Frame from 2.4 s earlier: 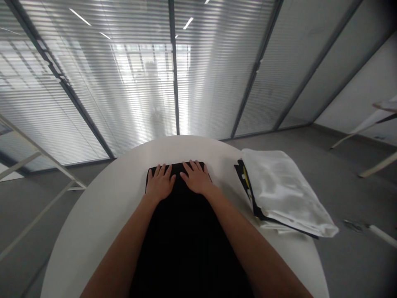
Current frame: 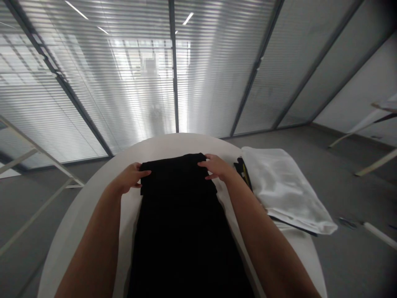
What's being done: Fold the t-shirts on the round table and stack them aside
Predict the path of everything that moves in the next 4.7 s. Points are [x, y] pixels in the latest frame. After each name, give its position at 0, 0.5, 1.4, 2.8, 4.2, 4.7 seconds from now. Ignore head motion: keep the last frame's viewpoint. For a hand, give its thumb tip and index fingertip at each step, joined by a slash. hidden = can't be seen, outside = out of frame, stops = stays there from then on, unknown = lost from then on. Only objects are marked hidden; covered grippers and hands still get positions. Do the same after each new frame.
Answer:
black t-shirt: [182, 223] [181, 221] [180, 222] [179, 233] [180, 228] [182, 229]
left hand: [154, 172]/[150, 170] [152, 167]/[148, 163] [148, 166]/[148, 155] [142, 185]/[151, 184] [164, 168]/[162, 165] [175, 175]/[171, 167]
right hand: [196, 165]/[198, 161] [198, 156]/[197, 152] [207, 158]/[201, 153] [208, 165]/[201, 165] [189, 159]/[186, 153] [181, 171]/[182, 166]

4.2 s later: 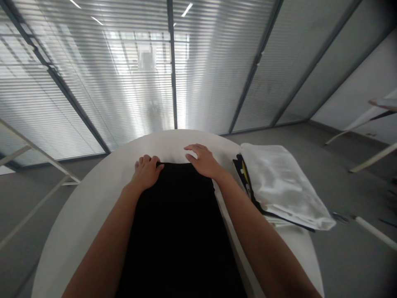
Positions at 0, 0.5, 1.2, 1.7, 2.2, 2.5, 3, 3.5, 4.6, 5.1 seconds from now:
black t-shirt: [178, 225] [180, 226] [176, 236] [177, 236] [177, 239] [176, 240] [176, 238] [176, 236] [175, 222] [177, 226]
left hand: [162, 165]/[159, 162] [173, 171]/[169, 164] [144, 180]/[142, 173] [147, 189]/[145, 176] [133, 183]/[137, 181] [141, 185]/[146, 187] [148, 194]/[141, 177] [146, 194]/[134, 177] [138, 202]/[134, 192] [111, 200]/[118, 202]
right hand: [187, 155]/[184, 149] [179, 168]/[180, 163] [198, 173]/[208, 165] [200, 184]/[207, 170] [209, 182]/[209, 167] [212, 181]/[210, 167] unknown

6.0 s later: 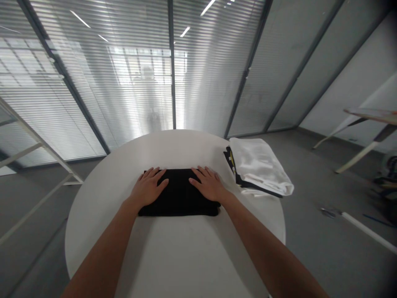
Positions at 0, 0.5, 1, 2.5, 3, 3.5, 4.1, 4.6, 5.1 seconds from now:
black t-shirt: [179, 193] [179, 193] [177, 196] [246, 120] [254, 154] [257, 156] stops
left hand: [168, 180]/[165, 169] [164, 178]/[162, 169] [141, 174]/[142, 169] [141, 175]/[140, 170] [140, 175]/[140, 169] [167, 184]/[162, 172] [172, 187]/[164, 174] [171, 188]/[163, 174] unknown
right hand: [191, 179]/[193, 169] [197, 175]/[201, 173] [206, 166]/[209, 173] [271, 108]/[256, 118] [267, 150]/[271, 152] [191, 184]/[193, 170] unknown

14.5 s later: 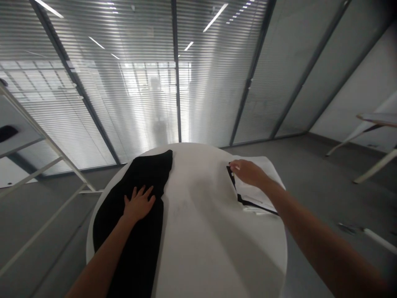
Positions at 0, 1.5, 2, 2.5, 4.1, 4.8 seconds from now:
black t-shirt: [133, 219] [123, 225] stops
white t-shirt: [257, 184] [205, 201] [186, 207] [204, 200] [146, 217] [134, 215]
left hand: [153, 196]/[151, 186] [183, 199]/[182, 187] [167, 182]/[170, 184] [188, 219]/[187, 195] [136, 183]/[136, 180] [119, 175]/[126, 169]
right hand: [233, 168]/[230, 167] [218, 154]/[219, 158] [191, 232]/[186, 184] [214, 166]/[211, 163] [168, 218]/[170, 204] [148, 263]/[155, 259]

